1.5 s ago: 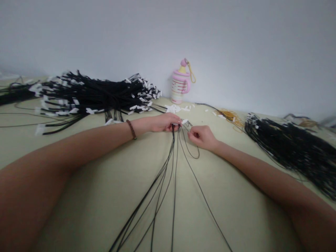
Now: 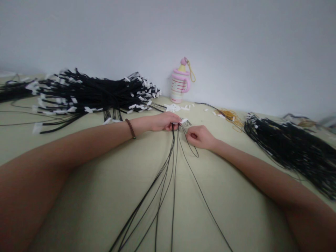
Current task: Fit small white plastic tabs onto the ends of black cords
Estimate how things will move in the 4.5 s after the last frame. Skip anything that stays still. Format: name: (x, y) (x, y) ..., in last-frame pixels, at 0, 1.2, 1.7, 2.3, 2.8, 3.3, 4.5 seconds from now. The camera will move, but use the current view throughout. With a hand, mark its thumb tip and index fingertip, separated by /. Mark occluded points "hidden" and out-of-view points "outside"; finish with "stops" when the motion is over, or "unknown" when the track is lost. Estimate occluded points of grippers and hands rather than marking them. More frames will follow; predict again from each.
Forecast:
left hand: (182, 123)/(180, 126) (182, 126)/(181, 129) (182, 126)/(182, 129) (183, 127)/(184, 131) stops

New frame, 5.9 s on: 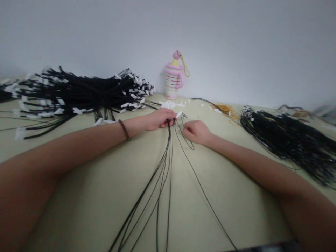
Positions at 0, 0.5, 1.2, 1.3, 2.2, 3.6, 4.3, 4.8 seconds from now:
left hand: (178, 116)/(176, 120) (178, 117)/(177, 121) (178, 118)/(177, 122) (178, 118)/(177, 122) (181, 124)/(178, 128) (179, 119)/(178, 123) stops

